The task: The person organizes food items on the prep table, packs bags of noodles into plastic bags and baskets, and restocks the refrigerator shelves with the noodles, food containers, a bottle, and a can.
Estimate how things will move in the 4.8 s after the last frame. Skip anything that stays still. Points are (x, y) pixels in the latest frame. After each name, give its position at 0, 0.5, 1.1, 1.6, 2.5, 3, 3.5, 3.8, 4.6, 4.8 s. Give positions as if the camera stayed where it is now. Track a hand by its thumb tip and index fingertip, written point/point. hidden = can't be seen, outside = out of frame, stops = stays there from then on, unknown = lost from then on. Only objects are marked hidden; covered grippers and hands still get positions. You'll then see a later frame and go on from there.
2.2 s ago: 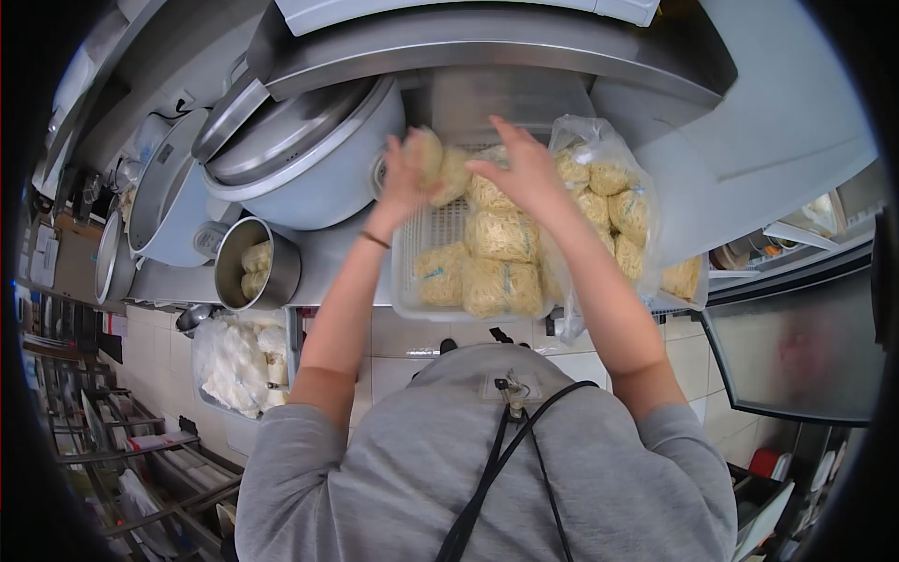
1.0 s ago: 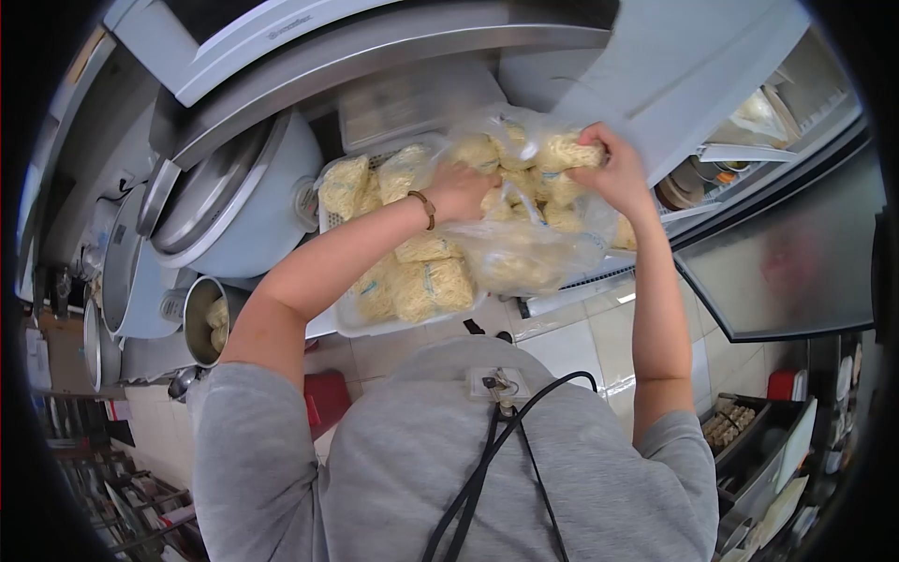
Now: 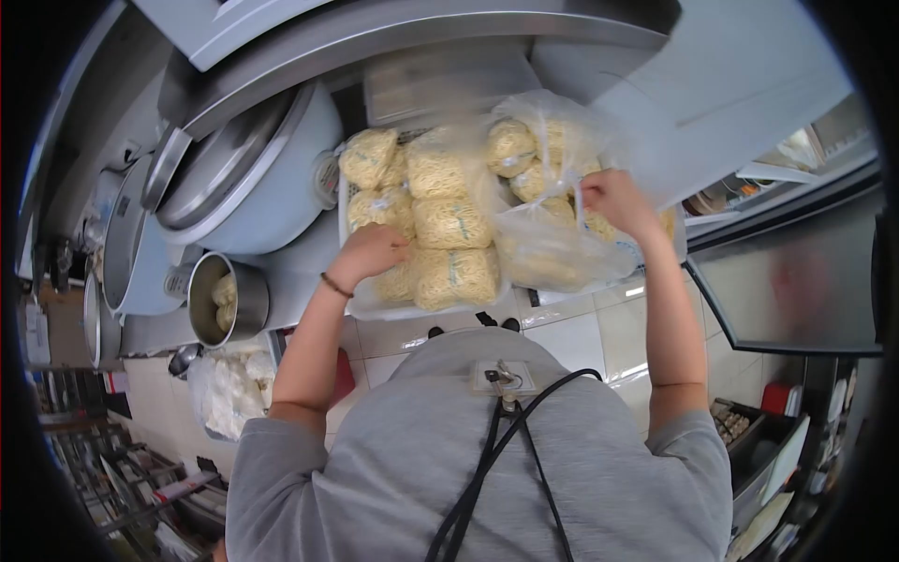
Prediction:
large clear plastic bag: (559, 197) (549, 193) (551, 203) (551, 203) (550, 195) (553, 202) (556, 196) (558, 196) (540, 173) (540, 173)
wrapped noodle bundle: hidden hidden (610, 169) (376, 234) (364, 186) stops
wrapped noodle bundle: hidden hidden hidden hidden hidden (361, 247) (373, 279) stops
wrapped noodle bundle: hidden hidden hidden hidden hidden hidden (581, 216) (581, 217) (428, 199) (390, 229)
left hand: (406, 253)/(406, 244) (420, 229)/(412, 220) (395, 272)/(400, 244) (355, 188)/(359, 157) (525, 202)/(527, 189) (383, 276)/(359, 210) (572, 268)/(572, 259) (568, 301)/(588, 269) (347, 261)/(355, 239) (325, 228)/(328, 202)
right hand: (588, 194)/(583, 186) (547, 219)/(540, 208) (649, 174)/(650, 154) (408, 230)/(393, 205) (553, 231)/(547, 203) (569, 219)/(558, 188) (587, 234)/(583, 210) (586, 232)/(579, 204) (469, 224)/(417, 164) (417, 237)/(385, 221)

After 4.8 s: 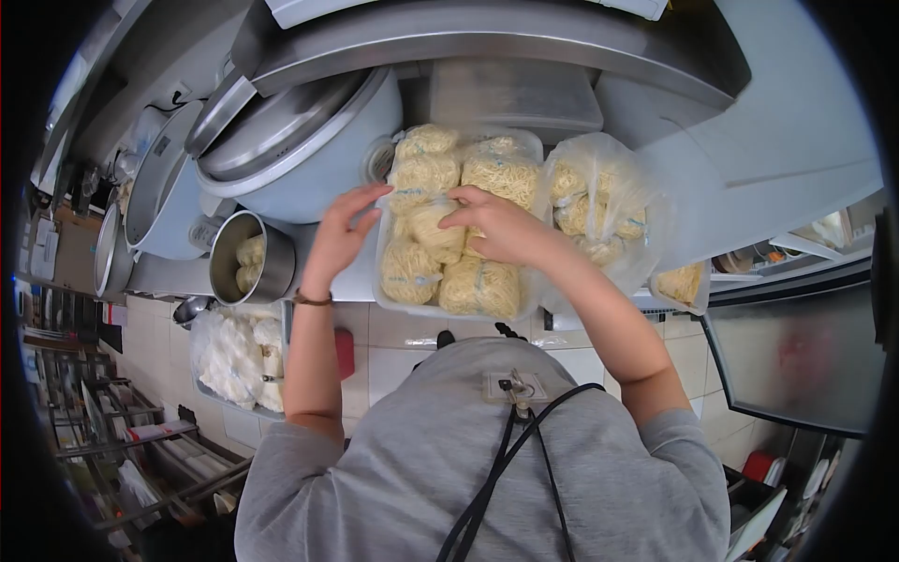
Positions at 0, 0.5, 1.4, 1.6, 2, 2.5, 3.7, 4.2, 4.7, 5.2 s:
large clear plastic bag: (604, 211) (599, 215) (605, 194) (605, 194) (605, 194) (605, 194) (598, 215) (588, 219) stops
wrapped noodle bundle: hidden hidden hidden hidden hidden hidden (615, 179) (445, 161) (450, 193) (448, 192)
wrapped noodle bundle: hidden hidden hidden hidden hidden hidden (582, 214) (582, 214) (577, 212) (599, 235)
left hand: (380, 213)/(388, 189) (479, 223)/(485, 189) (414, 144)/(408, 128) (432, 156)/(424, 134) (492, 142)/(495, 123) (479, 160)/(485, 148) (565, 183)/(575, 161) (408, 175)/(406, 143) (420, 199)/(420, 184) (383, 279)/(377, 251)
right hand: (471, 242)/(444, 219) (608, 261)/(602, 250) (465, 146)/(469, 124) (454, 162)/(462, 141) (500, 155)/(499, 131) (513, 145)/(516, 130) (631, 192)/(635, 161) (472, 194)/(447, 160) (598, 226)/(588, 206) (622, 238)/(607, 216)

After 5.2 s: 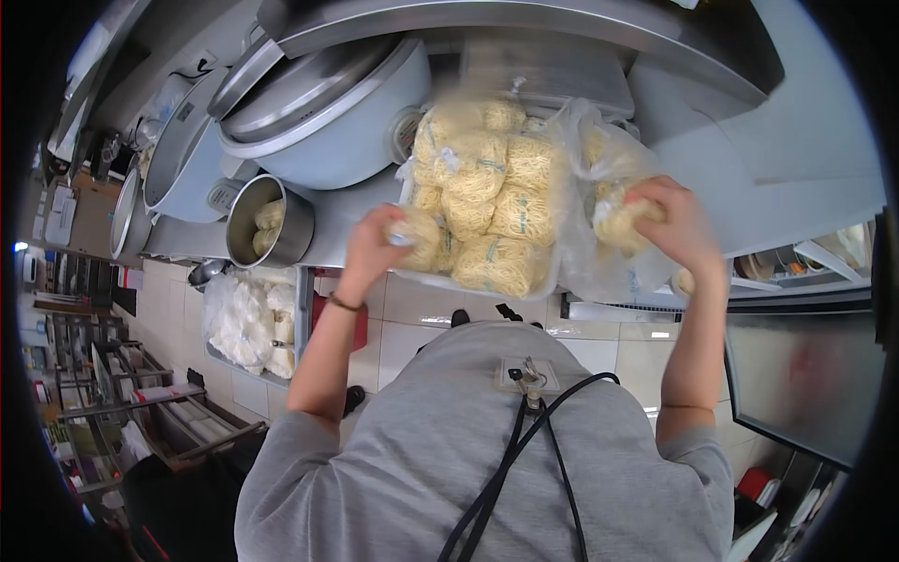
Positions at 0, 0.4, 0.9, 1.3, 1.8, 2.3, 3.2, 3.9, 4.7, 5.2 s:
large clear plastic bag: (607, 204) (607, 204) (607, 204) (628, 194) (623, 207) (605, 217) (617, 189) (612, 183) (530, 73) (546, 72)
wrapped noodle bundle: (417, 239) (316, 215) (461, 231) (451, 240) stops
wrapped noodle bundle: (625, 219) (419, 241) hidden hidden hidden hidden hidden hidden hidden hidden
wrapped noodle bundle: (635, 199) (635, 199) (635, 199) (640, 195) (645, 191) (388, 134) (403, 185) stops
wrapped noodle bundle: (601, 148) (601, 148) (601, 148) (601, 148) (601, 148) hidden hidden (624, 142) (570, 196) (532, 200)
left hand: (401, 247)/(398, 218) (309, 234)/(293, 209) (442, 254)/(460, 224) (628, 224)/(643, 208) (595, 88)/(609, 74) (412, 168)/(387, 98) (593, 150)/(607, 139) (575, 121)/(589, 100) (467, 46)/(454, 28) (449, 166)/(447, 135)
right hand: (648, 223)/(635, 200) (443, 253)/(420, 253) (643, 244)/(634, 235) (625, 230)/(621, 226) (658, 202)/(657, 169) (634, 187)/(630, 116) (592, 151)/(604, 140) (636, 138)/(636, 141) (605, 192)/(613, 147) (467, 205)/(473, 164)

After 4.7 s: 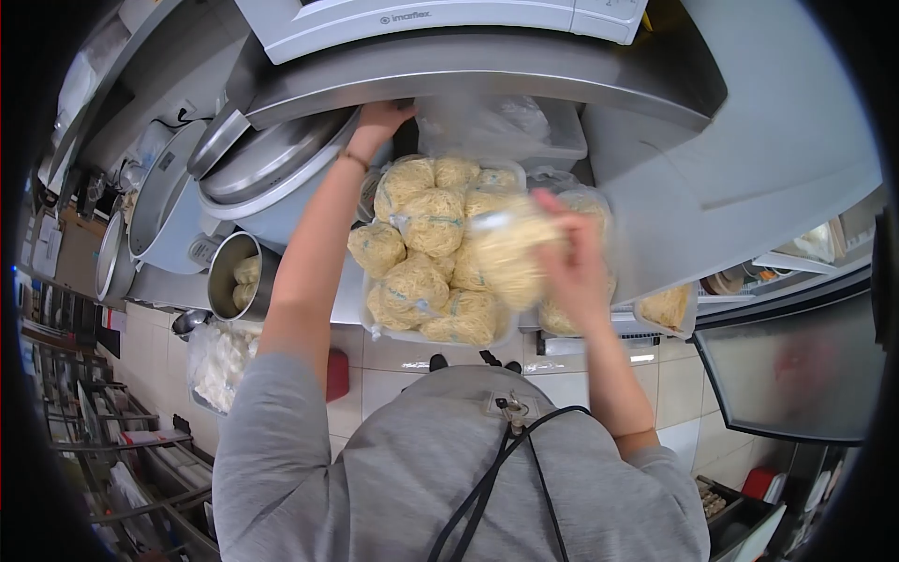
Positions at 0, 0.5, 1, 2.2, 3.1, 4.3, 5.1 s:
white perforated plastic basket: (444, 256) (444, 256) (444, 256) (444, 256) (444, 256) (453, 261) (482, 358)
large clear plastic bag: (480, 126) (436, 152) stops
clear tray of yellow food: (664, 308) (664, 308) (664, 308) (683, 396) (635, 287) (626, 256) (626, 256)
wrapped noodle bundle: (513, 250) (482, 254) (458, 258) stops
left hand: (419, 107)/(407, 89) (406, 226)/(403, 196) (312, 235)/(316, 228) (398, 131)/(397, 130) (316, 213)/(315, 217) (366, 228)/(386, 226) (370, 338)/(385, 335)
right hand: (542, 245)/(547, 202) (423, 263)/(426, 224) (704, 325)/(719, 322) (662, 449)/(669, 441) (612, 303)/(613, 315) (524, 262)/(523, 257) (558, 362)/(559, 341)

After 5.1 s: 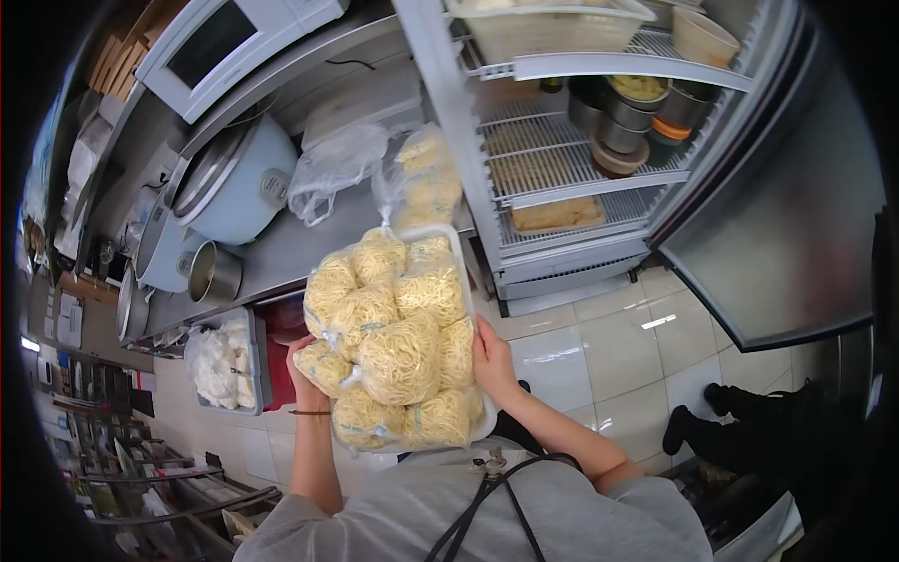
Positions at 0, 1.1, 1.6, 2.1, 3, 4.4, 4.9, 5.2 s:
white perforated plastic basket: (400, 341) (584, 234) (581, 175) (583, 152) (564, 145) (556, 151) stops
large clear plastic bag: (337, 169) (337, 169) (337, 169) (337, 169) (337, 169) (338, 213) (303, 189) (311, 213)
clear carrier bag of noodles: (421, 180) (421, 180) (421, 180) (421, 180) (421, 180) (421, 180) (421, 180) (389, 165)
left hand: (305, 338)/(317, 334) (480, 214)/(498, 211) (477, 209)/(491, 204) (522, 201)/(496, 198) (519, 140)/(509, 129) (326, 212)/(324, 196) (301, 193)/(299, 168) (385, 139)/(370, 131)
right hand: (474, 335)/(474, 314) (653, 254)/(649, 243) (627, 170)/(621, 169) (630, 182)/(624, 180) (600, 174)/(599, 164) (335, 207)/(316, 186) (359, 202)/(358, 166) (407, 237)/(395, 227)

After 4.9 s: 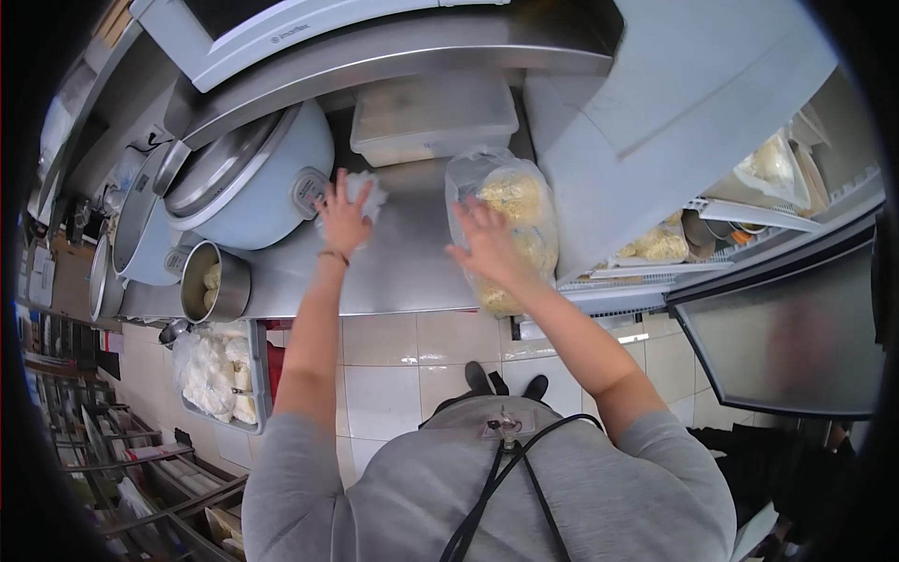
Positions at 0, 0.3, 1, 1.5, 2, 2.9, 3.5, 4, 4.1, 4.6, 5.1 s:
large clear plastic bag: (354, 201) (358, 230) stops
clear carrier bag of noodles: (506, 228) (517, 231) (577, 265) (698, 366) (581, 381) (336, 452) (556, 354) (506, 300) (510, 306) (493, 307) (479, 284)
left hand: (364, 215)/(365, 183) (479, 170)/(452, 150) (510, 122)/(523, 113) (656, 214)/(661, 185) (529, 384)/(518, 321) (358, 359)/(369, 336) (509, 234)/(504, 228) (508, 269)/(506, 265) (515, 275)/(500, 262) (510, 277)/(513, 272) (486, 242)/(485, 239)
right hand: (453, 250)/(458, 207) (516, 308)/(506, 295) (597, 331)/(615, 325) (705, 288)/(729, 250) (435, 263)/(431, 238) (653, 320)/(644, 316) (443, 456)/(439, 417) (528, 225)/(524, 219) (517, 226)/(511, 219) (515, 263)/(507, 248) (502, 260)/(499, 264)

